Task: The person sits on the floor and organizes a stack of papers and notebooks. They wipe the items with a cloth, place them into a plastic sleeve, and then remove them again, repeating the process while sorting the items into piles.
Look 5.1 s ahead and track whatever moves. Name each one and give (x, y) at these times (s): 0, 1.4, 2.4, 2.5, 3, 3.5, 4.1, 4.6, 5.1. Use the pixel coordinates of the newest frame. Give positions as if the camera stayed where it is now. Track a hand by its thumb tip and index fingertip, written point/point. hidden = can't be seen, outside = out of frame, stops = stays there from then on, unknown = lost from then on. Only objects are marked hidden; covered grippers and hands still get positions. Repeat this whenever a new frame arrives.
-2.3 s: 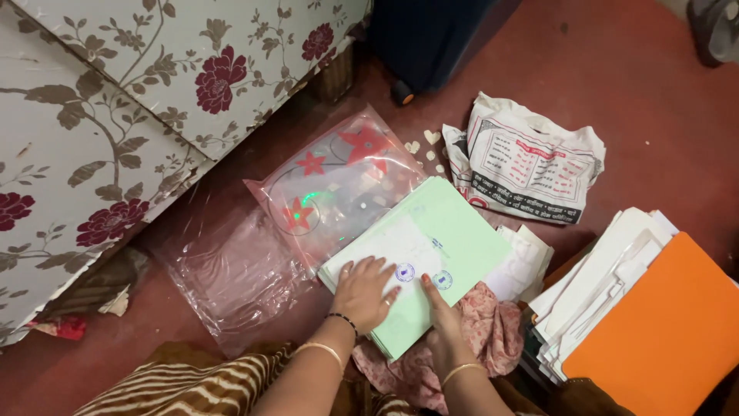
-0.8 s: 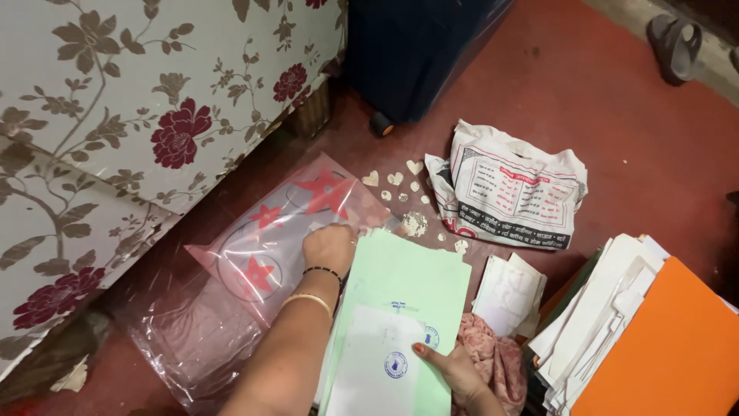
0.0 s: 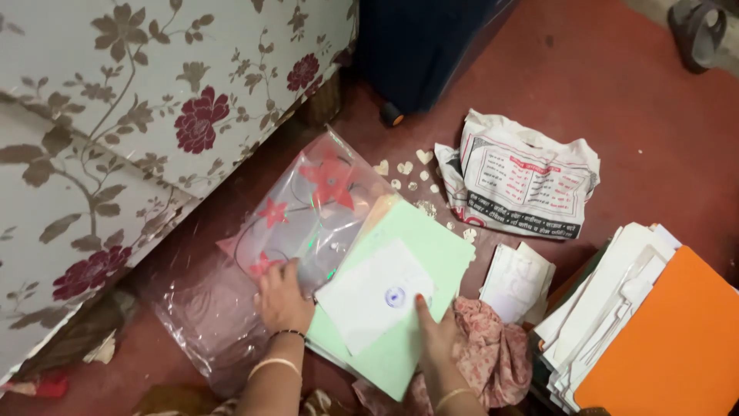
stack of green and white stamped papers: (390, 295) (376, 287) (371, 281) (369, 280) (365, 288) (372, 289) (370, 279) (379, 277) (385, 275)
translucent plastic folder with red stars: (309, 217) (296, 224) (294, 227) (292, 229) (288, 230) (290, 229) (275, 229) (277, 227) (288, 227)
left hand: (305, 292)/(301, 260) (298, 327)/(297, 320) (317, 312)/(319, 305) (314, 316)/(318, 311) (296, 326)/(301, 322) (293, 327)/(287, 320) (291, 309)/(271, 278) (290, 301)/(290, 294) (299, 305)/(296, 298)
right hand: (420, 298)/(439, 293) (334, 349)/(313, 313) (319, 328)/(314, 291) (314, 340)/(307, 301) (322, 363)/(320, 321) (316, 364)/(308, 316) (330, 343)/(305, 313) (334, 335)/(306, 309) (339, 332)/(308, 304)

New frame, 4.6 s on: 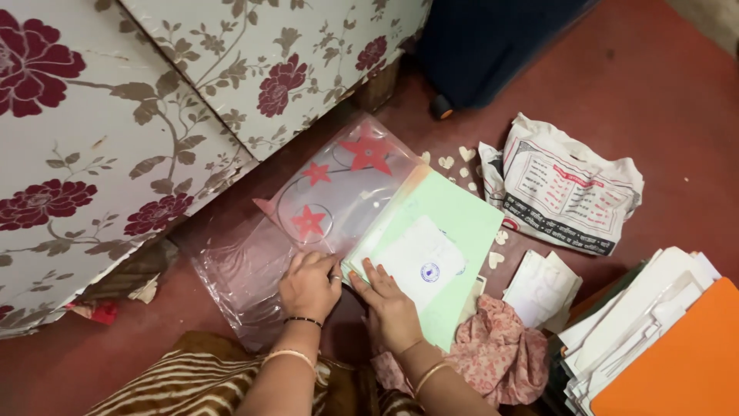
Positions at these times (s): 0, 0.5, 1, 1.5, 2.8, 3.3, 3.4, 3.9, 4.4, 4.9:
stack of green and white stamped papers: (425, 254) (425, 254) (424, 250) (418, 253) (417, 248) (403, 244) (405, 246) (406, 247) (404, 253) (313, 244)
translucent plastic folder with red stars: (341, 191) (351, 192) (348, 187) (350, 185) (332, 202) (332, 202) (324, 195) (328, 186) (328, 194) (223, 234)
left hand: (336, 264)/(336, 258) (343, 270)/(341, 263) (337, 271)/(338, 264) (334, 273)/(341, 266) (362, 339)/(349, 284) (365, 303)/(331, 276) (357, 288)/(315, 276) (348, 258)/(331, 269) (348, 257)/(328, 261) (259, 281)/(240, 284)
right hand: (373, 303)/(352, 274) (377, 301)/(352, 270) (369, 314)/(359, 295) (448, 260)/(472, 251) (417, 306)/(433, 302) (422, 293)/(443, 289) (425, 286)/(438, 285) (421, 266)/(449, 279) (428, 272)/(446, 282) (348, 286)/(365, 266)

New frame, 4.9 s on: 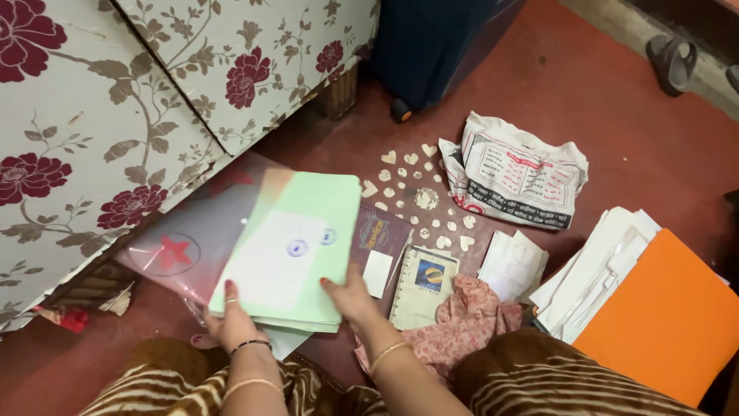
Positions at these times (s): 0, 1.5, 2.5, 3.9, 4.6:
maroon notebook: (375, 248) (373, 243) (389, 262) (380, 265) (368, 265)
small white card: (378, 274) (359, 263) (358, 225) stops
left hand: (236, 279)/(218, 287) (367, 260)/(363, 275) (367, 286)/(359, 271) (356, 261)/(356, 262) (365, 261)/(368, 261)
right hand: (324, 277)/(339, 261) (372, 225)/(384, 215) (412, 274)/(416, 259) (383, 295)/(385, 281) (382, 296)/(381, 281)

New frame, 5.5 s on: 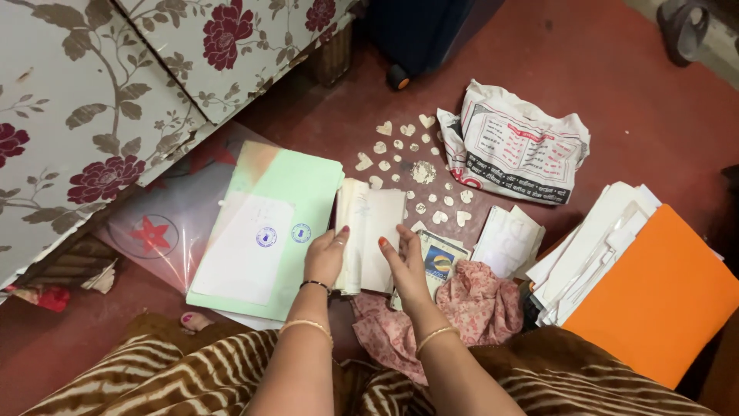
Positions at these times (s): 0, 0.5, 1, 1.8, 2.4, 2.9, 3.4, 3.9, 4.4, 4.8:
pink patterned cloth: (456, 314) (456, 314) (432, 317) (407, 261) (421, 277) (416, 293) (422, 295) (436, 302) (424, 321) (471, 326)
maroon notebook: (367, 238) (365, 239) (367, 236) (357, 235) (364, 235) (379, 237) (361, 247) (375, 258) (392, 186) (505, 216)
left hand: (346, 230)/(345, 244) (332, 230)/(338, 231) (349, 231)/(351, 235) (365, 287)/(335, 241) (356, 270)/(330, 239) (364, 252)/(353, 243) (368, 283)/(381, 268) (354, 296)/(381, 262) (375, 205)/(366, 193) (454, 216)/(445, 208)
right hand: (382, 243)/(395, 227) (391, 265)/(396, 237) (451, 282)/(492, 274) (373, 247)/(373, 216) (388, 271)/(394, 238) (426, 252)/(430, 243) (391, 263)/(389, 233) (435, 274)/(445, 260) (424, 270)/(426, 283) (543, 233)/(544, 217)

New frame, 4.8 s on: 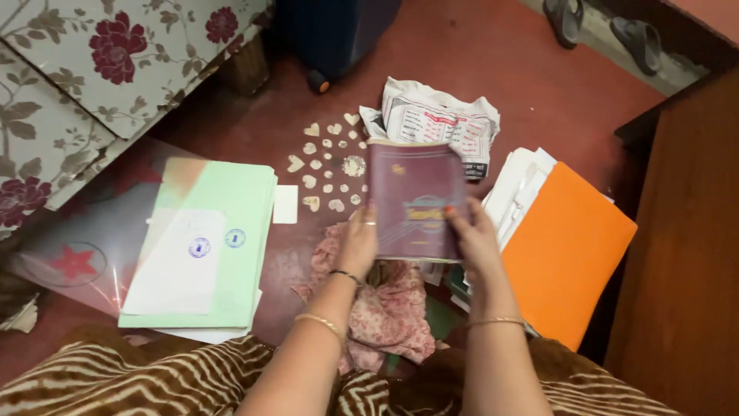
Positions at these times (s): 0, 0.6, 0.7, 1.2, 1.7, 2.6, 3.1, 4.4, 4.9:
pink patterned cloth: (375, 303) (375, 303) (375, 303) (368, 313) (379, 338) (369, 299) (368, 306) (340, 316) (340, 316)
maroon notebook: (416, 201) (546, 236) (540, 234) (555, 247) stops
small white card: (285, 203) (285, 203) (285, 203) (285, 203) (285, 203) (287, 207) (304, 211) (298, 247) (278, 261)
small cream diary with blue picture: (373, 250) (373, 250) (373, 250) (373, 250) (369, 261) (360, 263) stops
left hand: (373, 209)/(369, 205) (477, 270)/(485, 244) (470, 272)/(479, 250) (371, 304)/(368, 279) (362, 278)/(354, 293) (301, 230)/(275, 205) (302, 230)/(296, 226) (295, 256)/(307, 243) (287, 248)/(293, 244)
right hand: (450, 210)/(453, 197) (567, 259)/(592, 256) (562, 259)/(600, 246) (484, 244)/(504, 228) (379, 321)/(377, 289) (376, 294)/(368, 252) (378, 299)/(368, 256) (311, 257)/(338, 262) (302, 268)/(310, 253)

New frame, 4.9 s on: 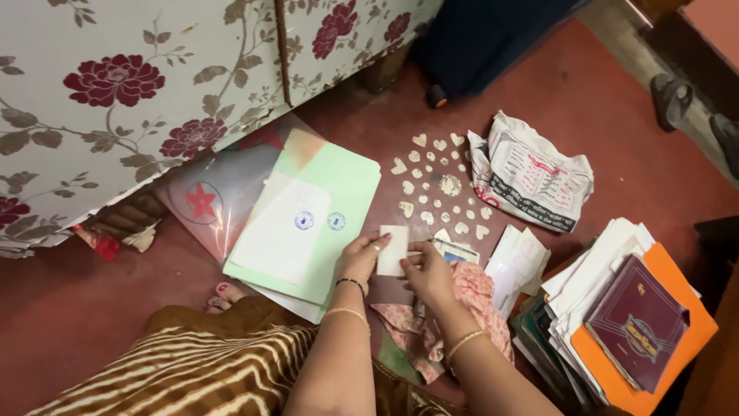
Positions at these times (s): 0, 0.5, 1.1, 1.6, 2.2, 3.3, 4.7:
pink patterned cloth: (450, 320) (450, 320) (452, 312) (478, 344) (504, 278) (665, 331) (708, 314)
small white card: (393, 250) (332, 215) (346, 214) (360, 214) stops
small cream diary with blue picture: (453, 263) (453, 263) (453, 263) (447, 291) (485, 213) (583, 241) (569, 251)
left hand: (391, 239)/(390, 236) (279, 220)/(280, 215) (339, 197)/(337, 189) (436, 279)/(426, 287) (456, 194)/(447, 196) (561, 219)/(592, 236) (546, 233)/(569, 234)
right hand: (401, 261)/(409, 250) (343, 242)/(337, 224) (410, 260)/(434, 231) (455, 327)/(473, 289) (500, 215)/(499, 198) (578, 269)/(608, 221) (585, 241)/(601, 208)

